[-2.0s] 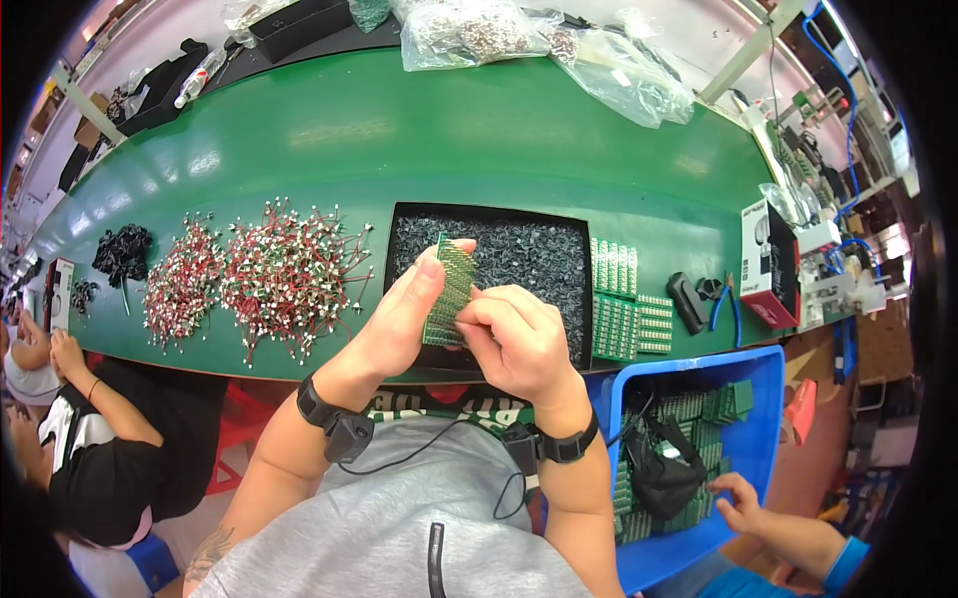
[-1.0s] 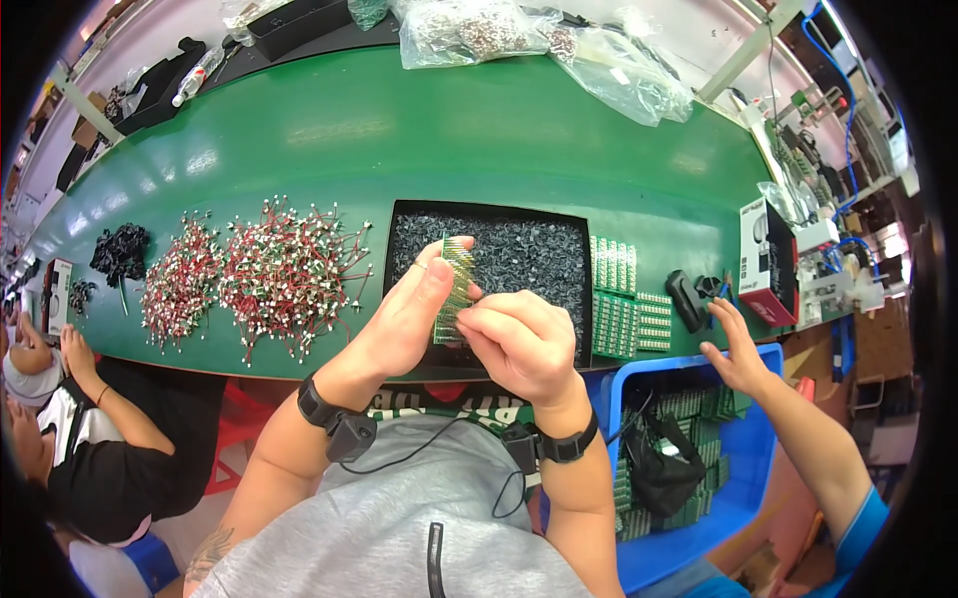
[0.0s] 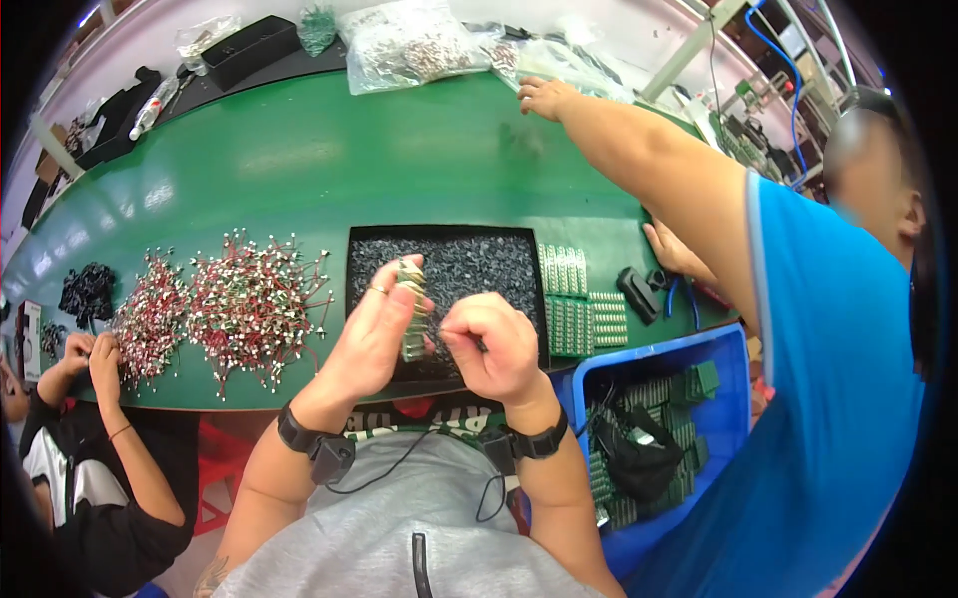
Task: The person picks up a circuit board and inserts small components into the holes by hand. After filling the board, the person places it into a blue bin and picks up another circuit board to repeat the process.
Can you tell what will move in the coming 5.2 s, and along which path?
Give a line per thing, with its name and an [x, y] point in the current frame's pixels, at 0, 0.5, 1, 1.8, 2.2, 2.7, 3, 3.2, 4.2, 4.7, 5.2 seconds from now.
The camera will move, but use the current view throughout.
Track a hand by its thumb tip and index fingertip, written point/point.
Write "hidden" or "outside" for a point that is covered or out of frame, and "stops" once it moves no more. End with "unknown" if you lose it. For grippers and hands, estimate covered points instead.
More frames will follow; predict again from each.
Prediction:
green circuit board panel: [415, 309] [411, 303] [425, 305] [408, 297] [401, 295] [394, 290] [392, 290] [393, 291] [390, 295] [382, 289] [381, 295]
left hand: [404, 287]/[418, 259] [389, 271]/[423, 258] [402, 275]/[428, 258] [380, 267]/[417, 252] [371, 265]/[408, 249] [355, 260]/[395, 241] [353, 258]/[392, 240] [350, 259]/[393, 241] [346, 261]/[400, 245] [330, 256]/[388, 239] [327, 260]/[394, 241]
right hand: [438, 327]/[447, 322] [440, 324]/[451, 321] [425, 345]/[430, 340] [422, 343]/[425, 338] [421, 335]/[427, 330] [423, 331]/[424, 327] [430, 325]/[432, 319] [425, 329]/[422, 319] stops

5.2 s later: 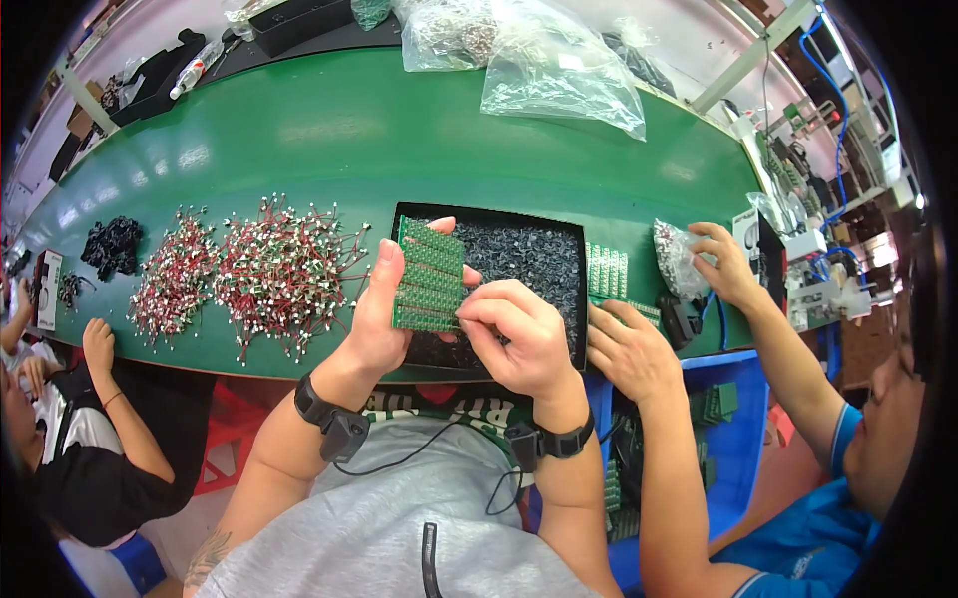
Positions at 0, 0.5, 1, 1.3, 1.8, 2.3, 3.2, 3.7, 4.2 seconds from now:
green circuit board panel: [428, 275] [423, 275] [432, 281] [442, 287] stops
left hand: [377, 233]/[445, 222] [372, 235]/[443, 221] [403, 255]/[443, 224] [440, 279]/[440, 218] [437, 265]/[459, 232] [436, 258]/[455, 227] [445, 267]/[457, 233] stops
right hand: [471, 314]/[468, 309] [471, 309]/[479, 308] [470, 320]/[471, 308] [473, 311]/[470, 297] [458, 325]/[462, 317] [450, 319]/[462, 315] [453, 323]/[464, 319] stops

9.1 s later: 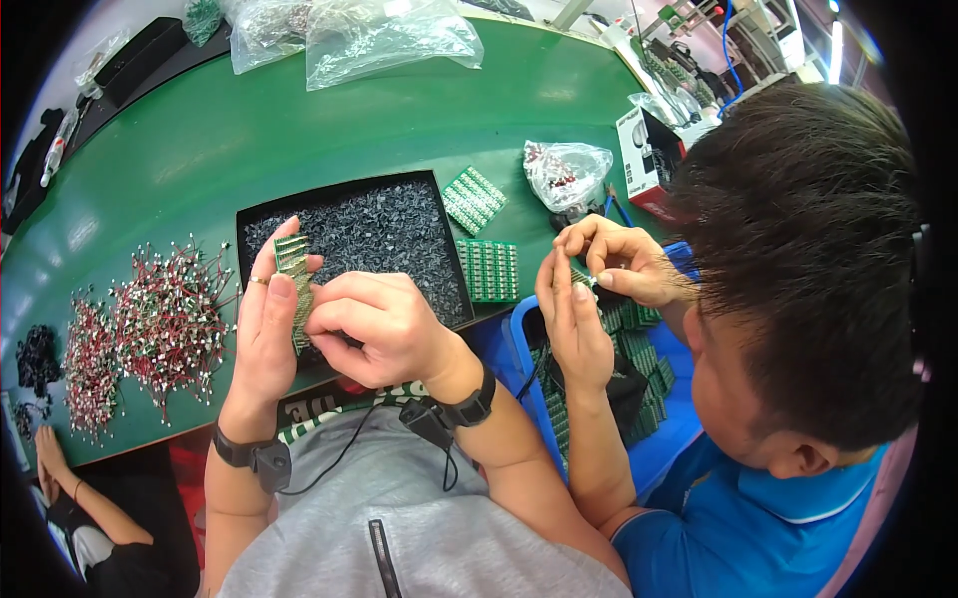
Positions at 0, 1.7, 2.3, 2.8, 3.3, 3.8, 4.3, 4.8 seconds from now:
green circuit board panel: [296, 289] [297, 288] [297, 288] [298, 283] [274, 281] stops
left hand: [279, 271]/[292, 220] [282, 272]/[293, 220] [278, 270]/[293, 219] [264, 263]/[291, 219] [233, 261]/[267, 218] [252, 261]/[276, 216] [248, 259]/[280, 219] [243, 255]/[274, 218]

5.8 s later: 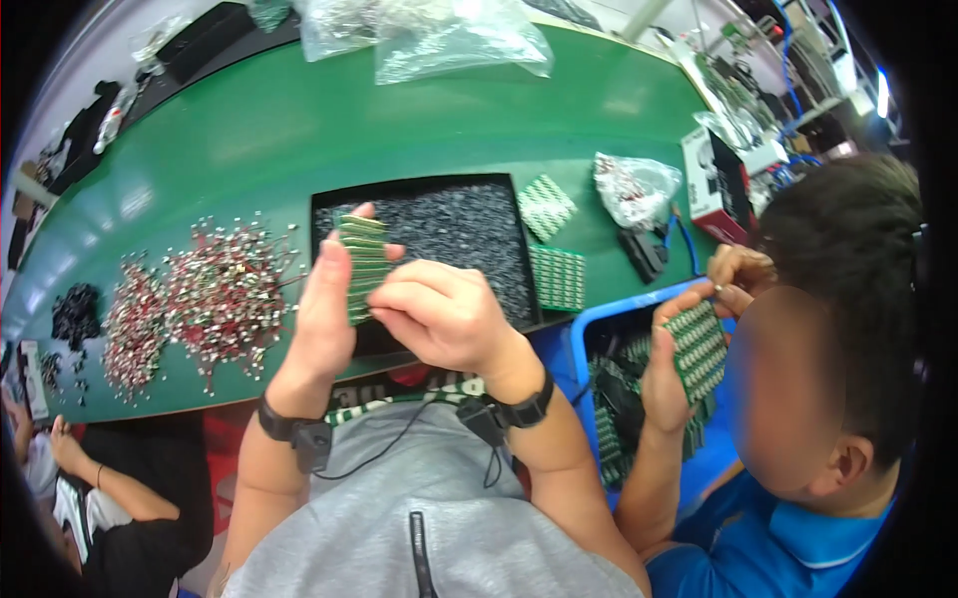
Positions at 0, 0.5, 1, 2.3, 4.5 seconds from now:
green circuit board panel: [365, 266] [367, 268] [365, 269] [352, 269] [412, 248]
left hand: [321, 239]/[366, 211] [327, 241]/[374, 215] [333, 240]/[374, 214] [295, 238]/[363, 210] [423, 334]/[359, 194]
right hand: [380, 308]/[380, 298] [379, 309]/[381, 302] [387, 302]/[394, 292] [383, 301]/[384, 297] [481, 231]/[449, 230]

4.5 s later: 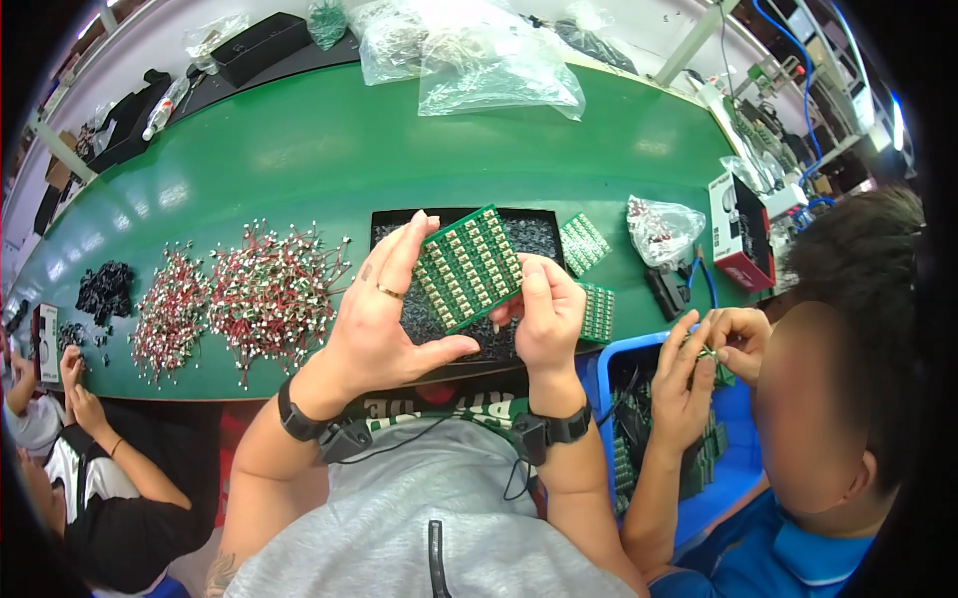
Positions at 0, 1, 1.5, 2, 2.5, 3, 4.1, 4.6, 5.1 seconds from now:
green circuit board panel: [469, 269] [604, 227] [585, 256] [587, 253] stops
green circuit board panel: [597, 312] [597, 312] [597, 312] [597, 312] [607, 327] [605, 329] [442, 277] [441, 289] [445, 300]
left hand: [469, 348]/[428, 216] [566, 231]/[626, 201] [547, 255]/[603, 236] [563, 255]/[611, 219] [582, 343]/[584, 297] [577, 337]/[592, 285] [445, 317]/[437, 193] [440, 315]/[451, 236] [441, 301]/[449, 240]
right hand: [528, 260]/[499, 257] [506, 295]/[505, 292] [504, 296]/[504, 292] [503, 295]/[504, 291] [602, 341]/[616, 326] [593, 346]/[617, 328] [480, 269]/[478, 249] [453, 298]/[460, 292] [452, 301]/[461, 294]

